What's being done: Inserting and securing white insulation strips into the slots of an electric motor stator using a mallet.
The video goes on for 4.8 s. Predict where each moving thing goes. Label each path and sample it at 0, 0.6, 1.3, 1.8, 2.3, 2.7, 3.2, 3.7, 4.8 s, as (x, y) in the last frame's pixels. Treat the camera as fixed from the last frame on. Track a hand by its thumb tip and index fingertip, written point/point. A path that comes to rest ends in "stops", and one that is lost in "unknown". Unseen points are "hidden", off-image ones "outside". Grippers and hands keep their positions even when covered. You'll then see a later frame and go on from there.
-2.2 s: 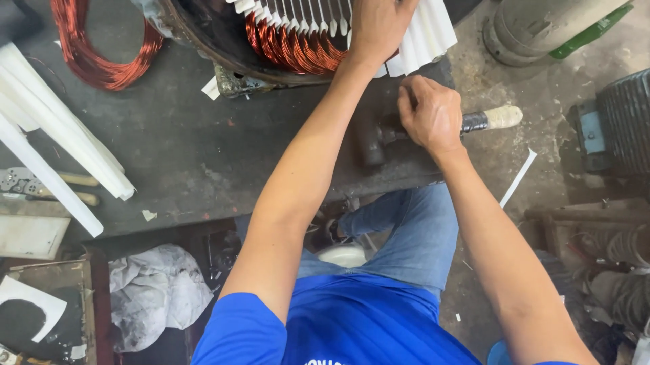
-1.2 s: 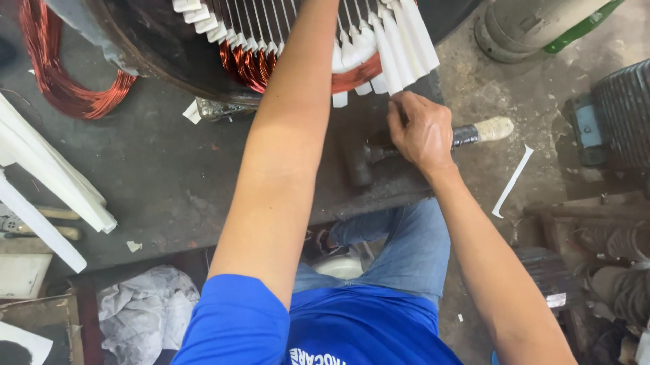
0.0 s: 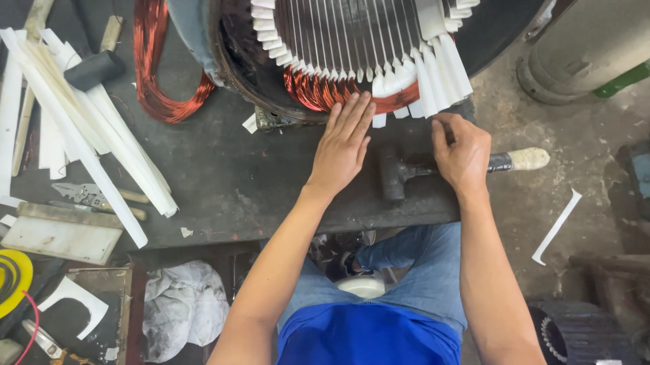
left hand: (369, 136)/(376, 102) (368, 136)/(375, 103) (368, 136)/(374, 105) (369, 136)/(376, 104) (393, 125)/(371, 94) (394, 122)/(369, 91) (378, 121)/(370, 93) (369, 120)/(369, 93) (368, 121)/(370, 93)

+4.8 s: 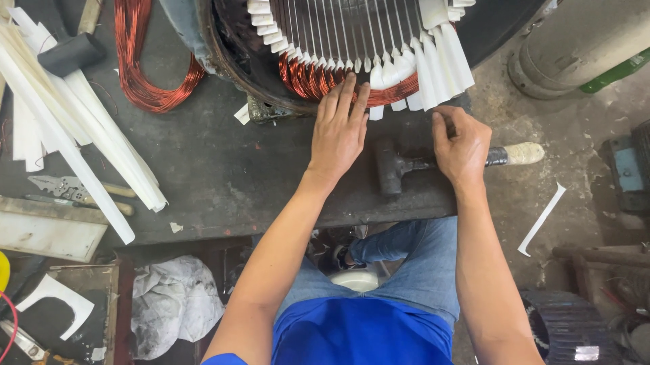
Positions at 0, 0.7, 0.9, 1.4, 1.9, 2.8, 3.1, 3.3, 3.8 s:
left hand: (365, 113)/(368, 84) (365, 113)/(368, 85) (365, 113)/(368, 85) (365, 113)/(367, 85) (365, 113)/(368, 85) (370, 112)/(372, 84) (403, 105)/(396, 70) (400, 104)/(394, 73) (376, 129)/(367, 121)
right hand: (440, 114)/(437, 110) (440, 114)/(437, 109) (440, 114)/(438, 109) (440, 114)/(438, 110) (440, 114)/(438, 109) (446, 113)/(443, 110) (444, 112)/(442, 110) (442, 114)/(439, 111) (432, 104)/(431, 109)

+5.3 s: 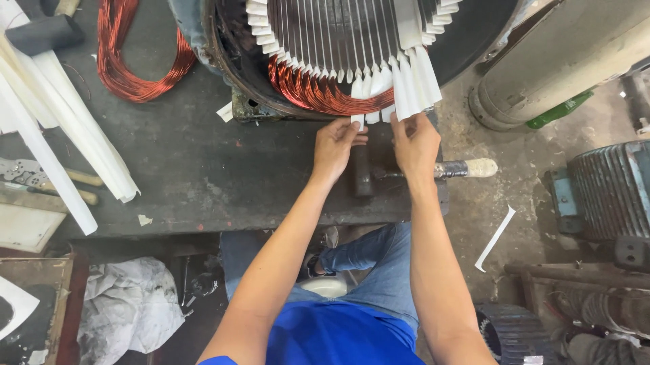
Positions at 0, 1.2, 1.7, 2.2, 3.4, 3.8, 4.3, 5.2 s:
narrow white insulation strip: (373, 117) (373, 116) (375, 118) (377, 117) hidden hidden hidden (395, 111)
left hand: (357, 123)/(361, 121) (358, 124)/(360, 121) (358, 126)/(361, 122) (346, 118)/(348, 116) (422, 44)/(414, 8) (421, 49)/(410, 13) (417, 49)/(413, 17) (413, 50)/(413, 18)
right hand: (393, 115)/(399, 123) (368, 123)/(378, 132) (375, 121)/(377, 136) (382, 123)/(400, 123) (396, 119)/(405, 130) (396, 118)/(403, 123) (395, 118)/(399, 118) (393, 121)/(396, 118)

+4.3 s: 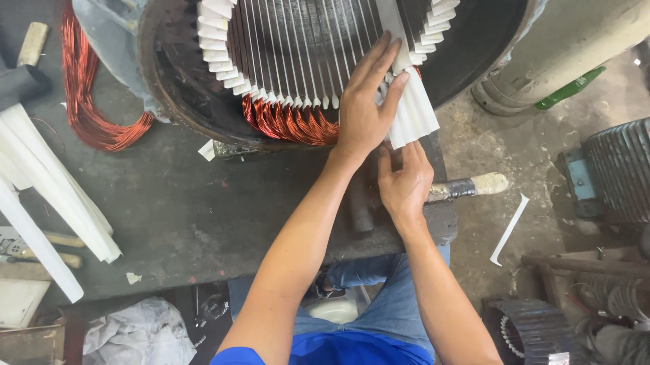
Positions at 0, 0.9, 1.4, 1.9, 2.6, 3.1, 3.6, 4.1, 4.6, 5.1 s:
right hand: (388, 149)/(393, 149) (386, 151)/(390, 147) (387, 152)/(390, 144) (388, 152)/(390, 143) (387, 151)/(392, 158) (387, 154)/(390, 155) (387, 154)/(391, 159) (385, 153)/(389, 158) (384, 155)/(387, 158) (385, 155)/(392, 169)

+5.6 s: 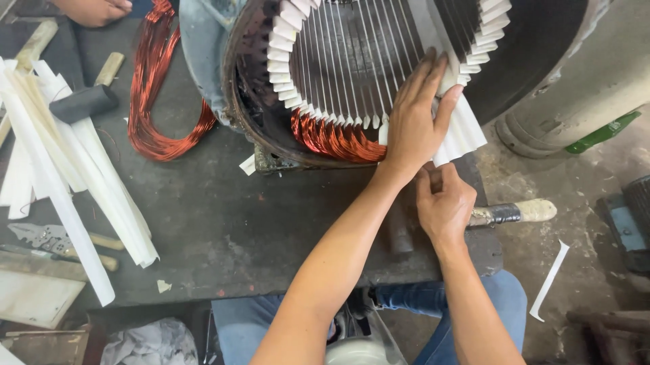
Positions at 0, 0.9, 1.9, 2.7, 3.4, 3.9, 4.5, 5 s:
left hand: (458, 92)/(445, 54) (459, 93)/(445, 59) (456, 105)/(444, 69) stops
right hand: (427, 173)/(432, 183) (427, 174)/(438, 192) (422, 178)/(429, 186) (420, 176)/(432, 198) (421, 177)/(434, 198) (422, 178)/(429, 195) stops

